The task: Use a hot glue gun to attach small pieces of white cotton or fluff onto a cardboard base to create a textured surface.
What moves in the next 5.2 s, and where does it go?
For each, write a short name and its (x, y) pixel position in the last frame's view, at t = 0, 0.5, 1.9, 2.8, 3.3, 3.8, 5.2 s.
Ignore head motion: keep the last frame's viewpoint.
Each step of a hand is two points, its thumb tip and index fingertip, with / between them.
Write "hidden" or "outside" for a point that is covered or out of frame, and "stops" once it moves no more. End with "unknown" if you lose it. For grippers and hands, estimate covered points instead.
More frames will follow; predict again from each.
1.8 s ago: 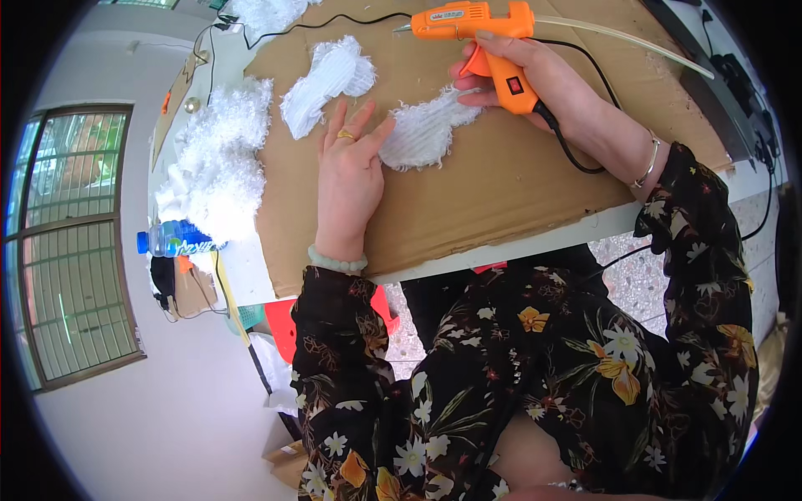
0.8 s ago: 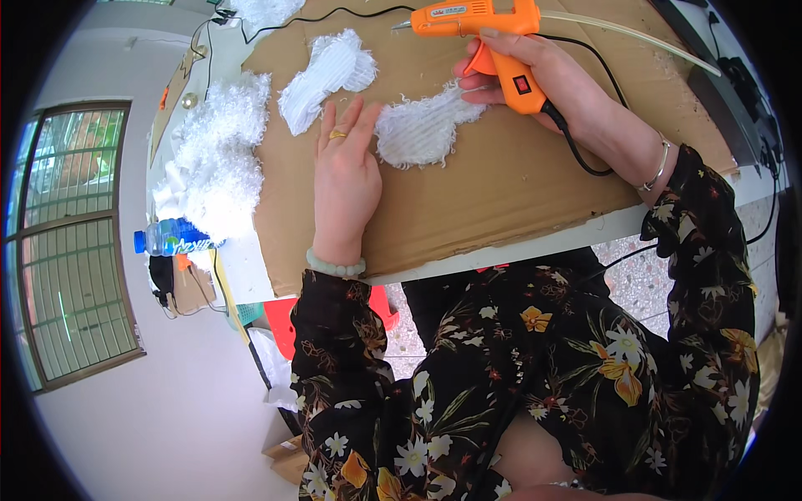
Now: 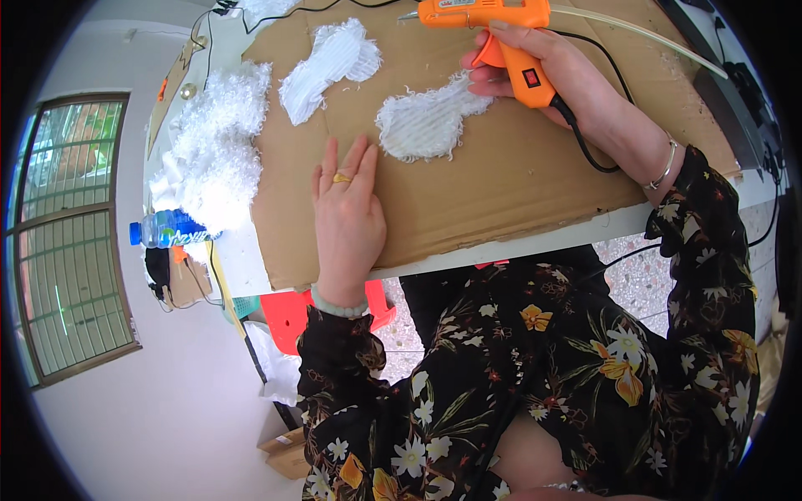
orange hot glue gun: (501, 24) (502, 25) (512, 46) (511, 46) (509, 48) (495, 30) (521, 15)
left hand: (360, 188)/(374, 149) (406, 174)/(397, 137) (440, 207)/(399, 154) (424, 185)/(403, 146) (414, 196)/(388, 153) (436, 184)/(421, 145) (502, 168)/(502, 121)
right hand: (496, 22)/(473, 44) (495, 27)/(475, 48) (495, 19)/(478, 43) (491, 23)/(474, 47) (486, 23)/(472, 45) (490, 30)/(471, 50) (531, 21)/(511, 35)

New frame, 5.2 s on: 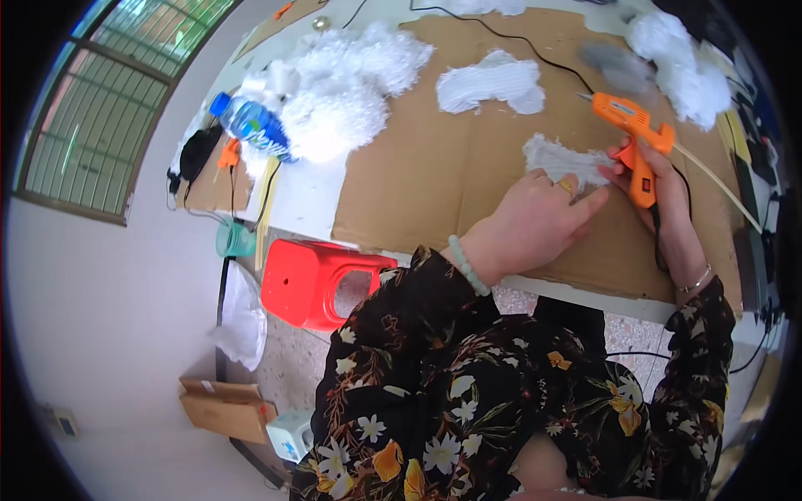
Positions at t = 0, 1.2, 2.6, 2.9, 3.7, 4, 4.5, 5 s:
orange hot glue gun: (637, 129) (626, 132) (632, 134) (627, 130) (644, 123) (649, 123) (646, 122) (681, 121)
white fluffy fabric cutout: (565, 163) (565, 163) (555, 164) (549, 168) (561, 167) (568, 165) (571, 169) (548, 170)
left hand: (579, 230)/(596, 196) (559, 224)/(577, 189) (539, 145)/(545, 133) (535, 155)/(557, 149) (548, 166)/(572, 155) (563, 150)/(587, 140) (570, 167)/(597, 155) (667, 481)/(597, 464)
right hand: (642, 137)/(622, 139) (621, 129)/(602, 137) (626, 133)/(609, 140) (621, 131)/(604, 138) (639, 123)/(616, 128) (643, 124)/(619, 126) (642, 123)/(618, 123) (675, 118)/(659, 112)

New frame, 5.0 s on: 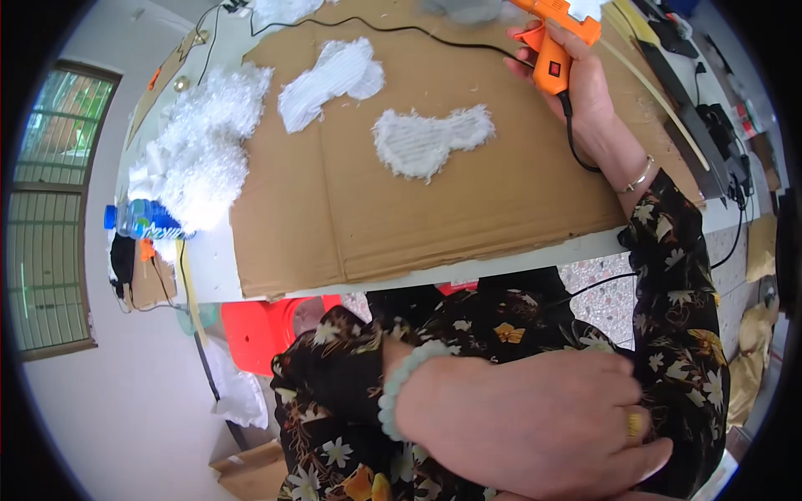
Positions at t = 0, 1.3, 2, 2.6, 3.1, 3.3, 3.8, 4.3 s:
orange hot glue gun: (560, 25) (479, 98) (458, 117) (453, 108) (455, 114) (457, 115) (458, 113) (496, 54)
left hand: (665, 463)/(577, 454) (377, 114)/(376, 91) (378, 111)/(379, 90) (376, 111)/(378, 89) (375, 112)/(380, 90) (377, 111)/(380, 90) (376, 114)/(379, 93) (379, 130)/(379, 109)
right hand: (552, 25)/(531, 27) (479, 108)/(465, 116) (466, 149)/(469, 130) (462, 138)/(470, 125) (467, 142)/(478, 127) (469, 144)/(479, 130) (471, 141)/(478, 127) (496, 51)/(477, 70)

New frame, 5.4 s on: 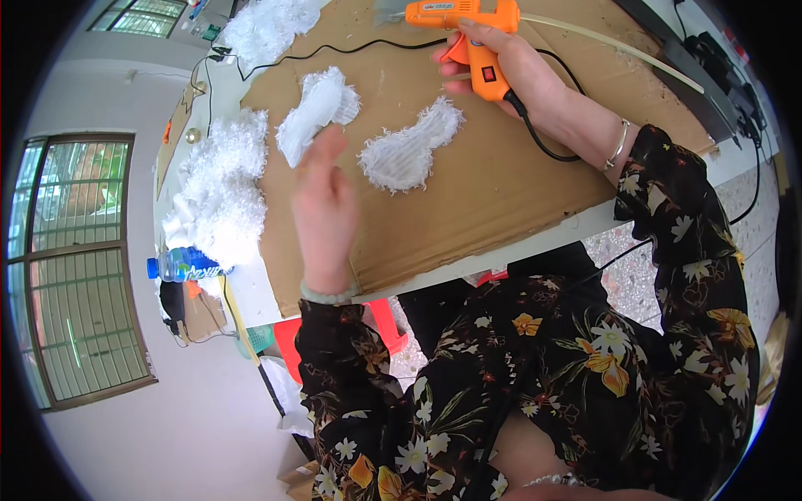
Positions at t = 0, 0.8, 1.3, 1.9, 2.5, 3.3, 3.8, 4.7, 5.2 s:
orange hot glue gun: (474, 23) (468, 30) (455, 39) (443, 38) (465, 32) (467, 23) (473, 30) (469, 30) (455, 35)
white fluffy fabric cutout: (410, 148) (410, 148) (410, 148) (410, 148) (410, 163) (192, 196) (177, 169) hidden hidden
left hand: (325, 174)/(325, 127) (372, 147)/(390, 98) (381, 155)/(393, 111) (386, 161)/(418, 124) (427, 144)/(406, 129) (167, 214)/(168, 211) (160, 160)/(150, 163) (456, 372)/(478, 350) (579, 470)/(609, 447)
right hand: (466, 20)/(445, 42) (458, 26)/(436, 40) (444, 38)/(427, 57) (428, 40)/(412, 61) (454, 22)/(438, 38) (464, 24)/(449, 37) (473, 33)/(462, 47) (470, 33)/(458, 47) (454, 36)/(445, 52)

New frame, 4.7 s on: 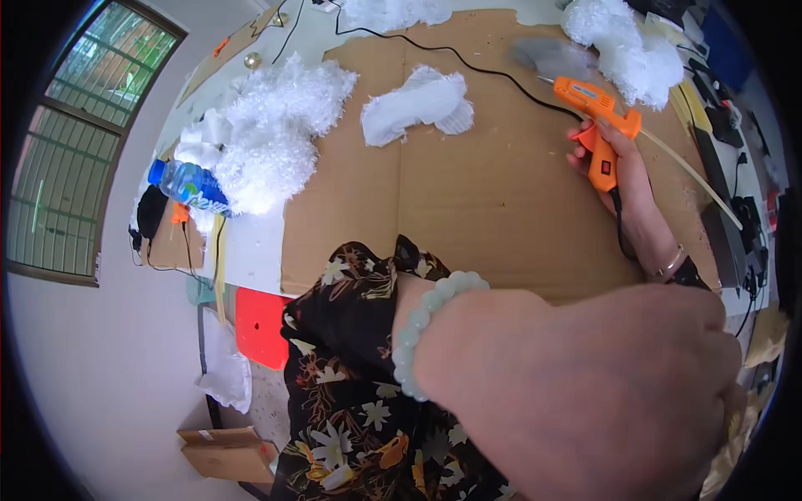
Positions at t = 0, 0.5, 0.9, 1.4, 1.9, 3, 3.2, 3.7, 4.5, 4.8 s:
orange hot glue gun: (601, 115) (589, 112) (600, 108) (591, 108) (596, 113) (583, 122) (582, 117) (581, 119) (592, 112) (596, 108)
white fluffy fabric cutout: (414, 104) (414, 104) (414, 104) (414, 104) (414, 104) (420, 98) (426, 96) (375, 80) (343, 34) (518, 177)
left hand: (632, 407)/(651, 390) (661, 478)/(684, 457) outside unknown
right hand: (602, 119)/(584, 122) (589, 113)/(572, 120) (598, 108)/(583, 114) (586, 111)/(570, 121) (591, 112)/(576, 119) (560, 135)/(547, 132) (567, 127)/(558, 127) (567, 127)/(557, 129) (581, 120)/(569, 121) (583, 111)/(568, 115)

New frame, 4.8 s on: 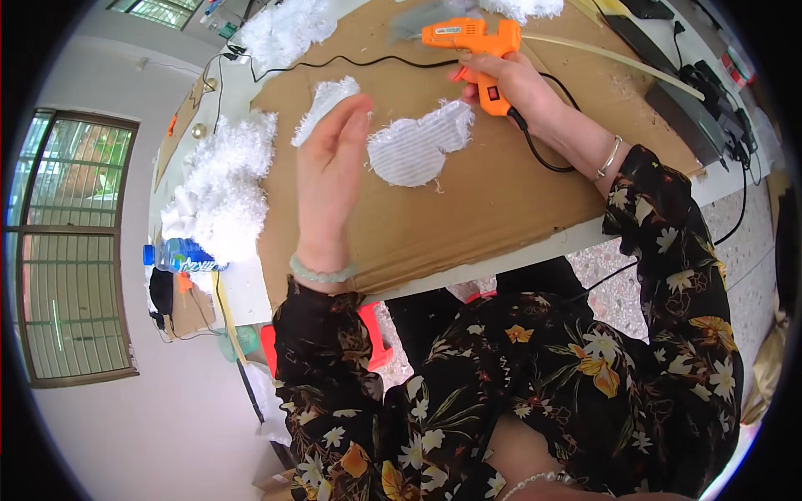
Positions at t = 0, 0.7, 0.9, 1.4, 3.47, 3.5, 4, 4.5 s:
orange hot glue gun: (481, 46) (467, 63) (466, 70) (467, 71) (509, 57) (511, 55) (518, 53) (497, 76)
white fluffy fabric cutout: (420, 144) (424, 153) (422, 163) (415, 159) (401, 160) stops
clear plastic cutout: hidden hidden hidden hidden (409, 42) (410, 40) (371, 31) (373, 168)
left hand: (368, 119)/(372, 107) (406, 201)/(408, 186) (413, 213)/(414, 190) (386, 189)/(369, 157) (415, 69)/(414, 58) (415, 68)/(415, 58) (350, 25)/(348, 22) (339, 173)/(337, 167)
right hand: (467, 56)/(460, 66) (457, 73)/(439, 82) (454, 81)/(440, 93) (454, 82)/(445, 89) (490, 72)/(482, 73) (491, 72)/(483, 72) (497, 62)/(488, 68) (489, 87)/(474, 98)

